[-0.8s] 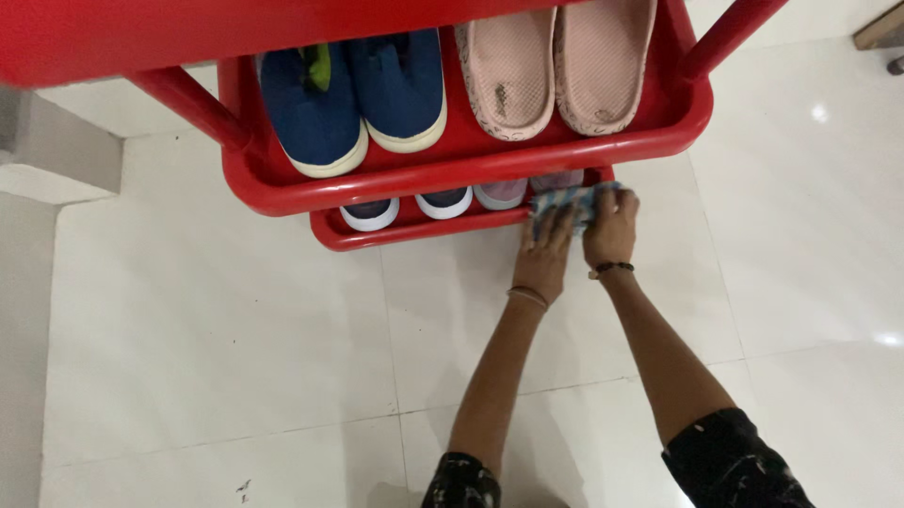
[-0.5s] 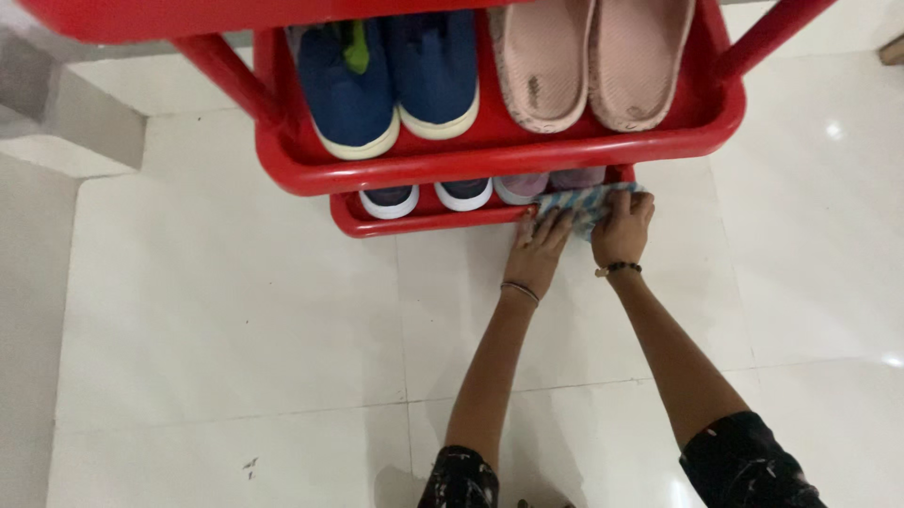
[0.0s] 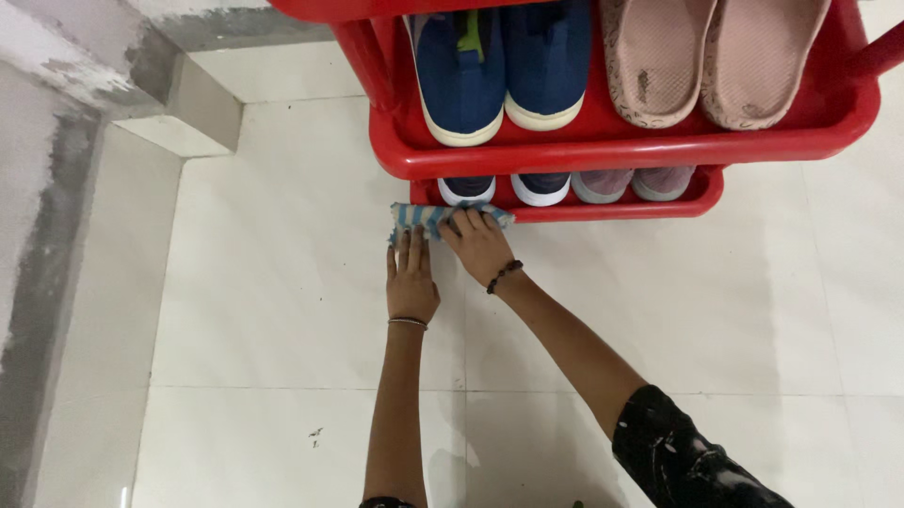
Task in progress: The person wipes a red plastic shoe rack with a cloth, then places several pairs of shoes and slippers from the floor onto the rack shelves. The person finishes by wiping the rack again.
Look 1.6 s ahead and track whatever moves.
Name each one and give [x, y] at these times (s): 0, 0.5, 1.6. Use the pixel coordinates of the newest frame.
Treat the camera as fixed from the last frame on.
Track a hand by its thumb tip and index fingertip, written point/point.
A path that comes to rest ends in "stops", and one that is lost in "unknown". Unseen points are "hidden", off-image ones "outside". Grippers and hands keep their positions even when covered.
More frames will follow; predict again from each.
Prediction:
blue and white striped cloth: [444, 219] [674, 208] [405, 163]
left hand: [427, 276]/[423, 237] [618, 253]/[628, 222] [388, 225]/[367, 192]
right hand: [456, 241]/[444, 225] [676, 220]/[671, 208] [417, 207]/[394, 175]

